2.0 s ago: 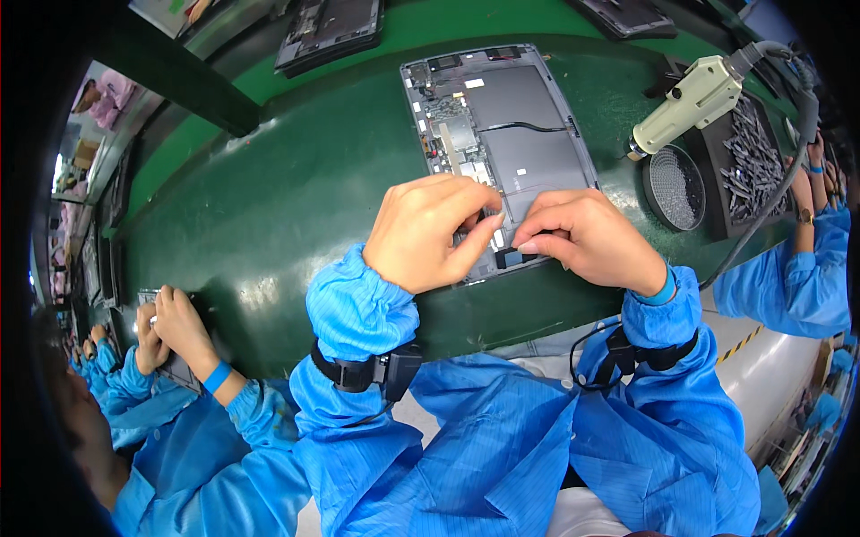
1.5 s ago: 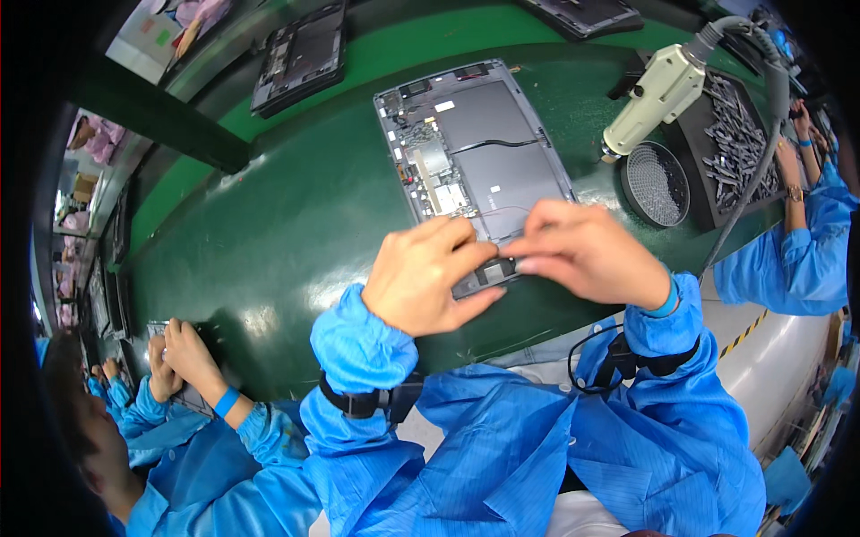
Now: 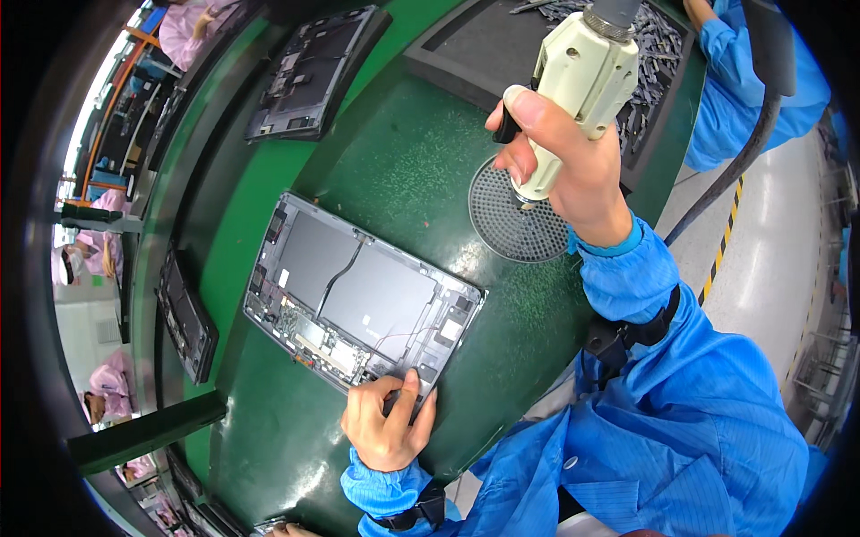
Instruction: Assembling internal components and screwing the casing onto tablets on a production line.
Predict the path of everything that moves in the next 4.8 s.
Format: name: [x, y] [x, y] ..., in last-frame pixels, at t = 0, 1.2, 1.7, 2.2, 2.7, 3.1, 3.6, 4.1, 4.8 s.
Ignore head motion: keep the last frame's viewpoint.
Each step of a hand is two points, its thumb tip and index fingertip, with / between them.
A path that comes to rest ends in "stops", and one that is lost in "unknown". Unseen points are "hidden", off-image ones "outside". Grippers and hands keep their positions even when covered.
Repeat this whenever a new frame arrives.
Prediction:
cream electric screwdriver: [580, 91] [381, 411] [374, 397] [384, 381] [594, 116] [574, 118] [588, 111] [380, 415] [364, 451]
small black speaker module: [425, 376] [422, 372] [422, 371] [421, 371] [417, 374] [420, 370] [411, 394] stops
left hand: [422, 393]/[412, 376] [434, 380]/[420, 367] [437, 377]/[421, 365] [434, 378]/[420, 363] [428, 384]/[429, 366] [429, 388]/[424, 374] [394, 389]/[386, 378] [401, 376]/[392, 367] [406, 374]/[398, 366]
right hand: [512, 104]/[501, 102] [408, 406]/[354, 373] [388, 397]/[356, 362] [393, 393]/[356, 345] [577, 85]/[519, 103] [545, 93]/[512, 111] [566, 74]/[522, 89] [404, 420]/[333, 391] [374, 480]/[349, 409]

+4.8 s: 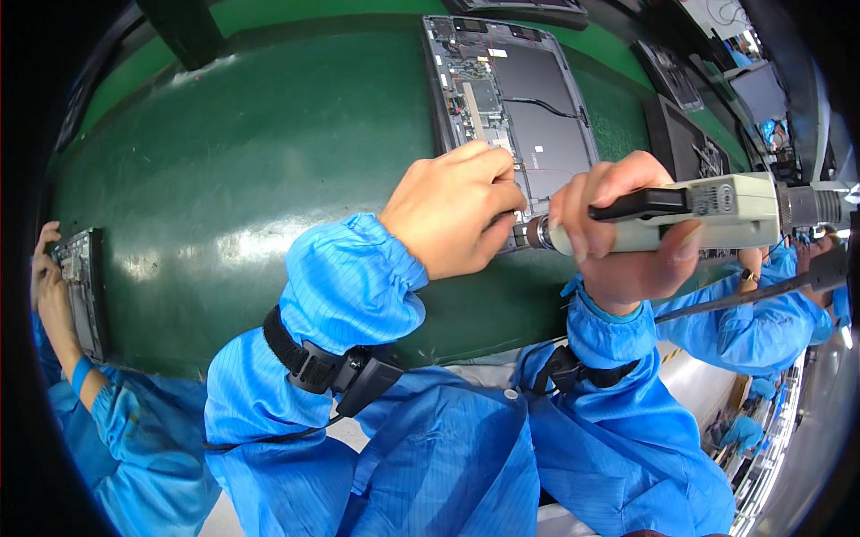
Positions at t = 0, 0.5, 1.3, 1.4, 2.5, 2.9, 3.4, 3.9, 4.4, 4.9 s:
open gray tablet chassis: [511, 124] [511, 124] [513, 136] [517, 135] [494, 74] [432, 8] outside stops
open gray tablet chassis: [521, 8] [521, 8] [521, 8] [521, 8] outside outside [513, 133] [515, 133] [500, 138] [500, 138]
cream electric screwdriver: [679, 215] [720, 178] [705, 137] stops
small black speaker module: hidden hidden hidden hidden hidden hidden [493, 144] [493, 144] [514, 171] [496, 197]
left hand: [502, 222]/[513, 209] [521, 229]/[520, 203] [443, 166]/[396, 77] [446, 165]/[396, 81] outside outside [735, 512]/[738, 486] [689, 418]/[728, 380] [460, 141]/[468, 126] [513, 197]/[511, 182]
right hand: [710, 238]/[606, 178] [734, 155]/[696, 130] [571, 218]/[576, 211] [575, 217]/[577, 209] [554, 155]/[529, 149] [570, 17]/[497, 18] [568, 147]/[559, 115] [582, 143]/[589, 123] [560, 179]/[570, 169] [561, 243]/[564, 212]

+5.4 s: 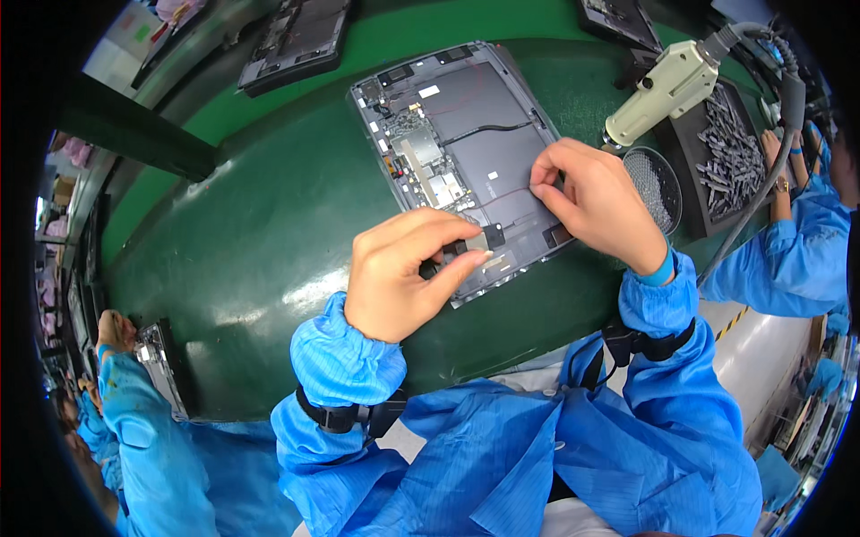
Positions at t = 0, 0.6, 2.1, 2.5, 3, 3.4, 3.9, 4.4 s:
cream electric screwdriver: [664, 91] [664, 91] [728, 145] [717, 145] [720, 148] [721, 146] [740, 172] [647, 183]
small black speaker module: [484, 239] [496, 266] [462, 270] [456, 273] [461, 274] [469, 271] hidden hidden
left hand: [475, 255]/[470, 231] [468, 235]/[461, 223] [452, 286]/[481, 253] [447, 286]/[478, 253] [451, 287]/[475, 255] [454, 285]/[479, 253] [474, 287]/[501, 250] [489, 283]/[505, 247]
right hand: [541, 188]/[544, 179] [512, 258]/[509, 247] [695, 129]/[679, 133] [694, 136]/[676, 130] [692, 130]/[675, 139] [691, 130]/[673, 138] [721, 153]/[686, 141] [617, 187]/[570, 176]

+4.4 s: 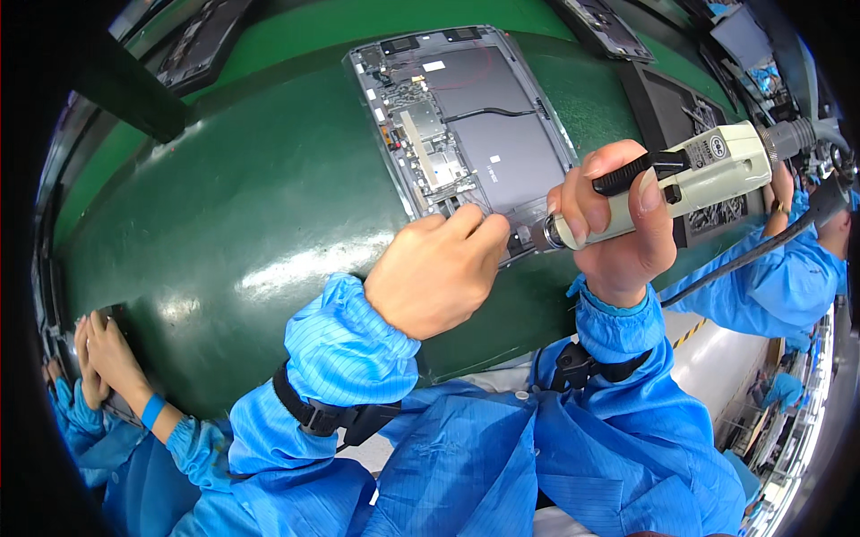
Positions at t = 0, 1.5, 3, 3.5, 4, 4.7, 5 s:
cream electric screwdriver: [672, 181] [734, 178] [690, 207] [655, 200] [610, 204] [715, 158] [662, 90]
left hand: [476, 274]/[498, 237] [462, 258]/[473, 221] [500, 267]/[500, 249] [463, 212]/[465, 203] [466, 214]/[468, 203] [472, 224]/[461, 209] [437, 194]/[419, 185]
right hand: [643, 182]/[590, 166] [694, 150]/[687, 150] [706, 194]/[642, 150] [662, 191]/[590, 156] [599, 189]/[547, 166] [693, 117]/[667, 112] [650, 128]/[655, 107]

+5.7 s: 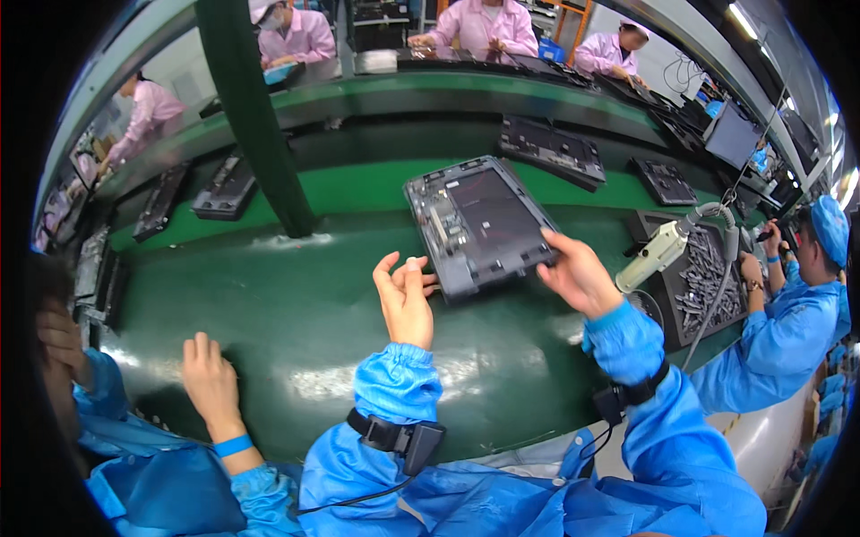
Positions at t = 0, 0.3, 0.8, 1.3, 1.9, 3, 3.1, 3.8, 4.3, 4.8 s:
open gray tablet chassis: [484, 224] [404, 159] stops
open gray tablet chassis: [551, 150] [551, 150] [551, 150] [529, 148] [524, 154] [506, 293] stops
left hand: [409, 258]/[400, 251] [421, 266]/[419, 264] [462, 236]/[455, 241] [217, 359]/[213, 358] [399, 203]/[391, 201] [490, 169]/[487, 183] [485, 159]/[484, 173] [407, 172]/[397, 175] [380, 142]/[385, 148] [446, 280]/[426, 273]
right hand: [548, 227]/[534, 234] [488, 196]/[482, 198] [475, 302]/[473, 299] [467, 307]/[468, 309] [469, 301]/[467, 303] [517, 354]/[514, 319] [475, 401]/[461, 370] [458, 514]/[472, 507] [417, 480]/[400, 479] [559, 383]/[549, 380]

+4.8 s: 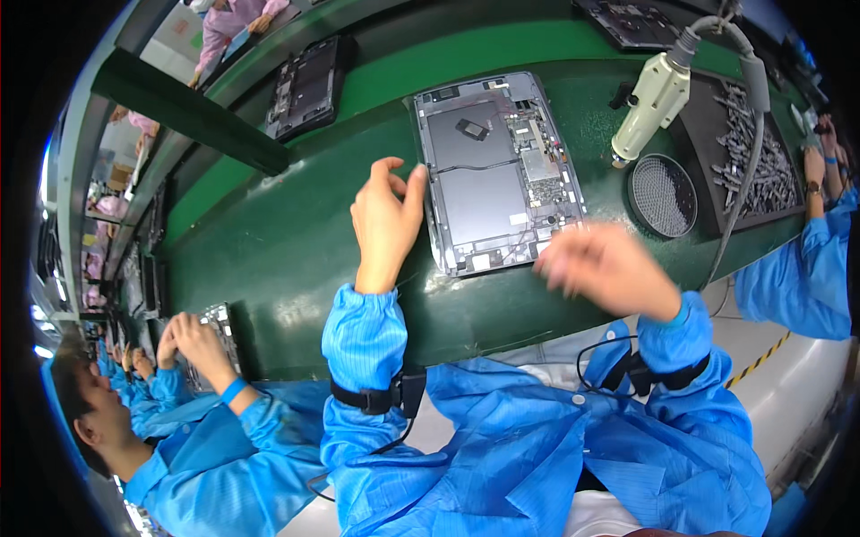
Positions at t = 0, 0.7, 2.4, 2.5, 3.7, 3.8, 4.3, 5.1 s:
open gray tablet chassis: [494, 172] [504, 175] [487, 192] [490, 192] [508, 166] stops
small black speaker module: [472, 129] [472, 129] [472, 129] [472, 129] [548, 181] [551, 183] [514, 227] [532, 256]
left hand: [418, 168]/[400, 165] [451, 175]/[428, 148] [442, 146]/[459, 126] [454, 141]/[474, 124] [451, 167]/[441, 153] [468, 178]/[462, 169] [502, 236]/[509, 217] [497, 256]/[519, 237]
right hand: [550, 275]/[541, 271] [571, 170]/[566, 146] [440, 355]/[426, 309] [433, 360]/[414, 304] [569, 194]/[574, 179] [555, 189]/[566, 177] [521, 224]/[527, 206] [555, 245]/[548, 240]

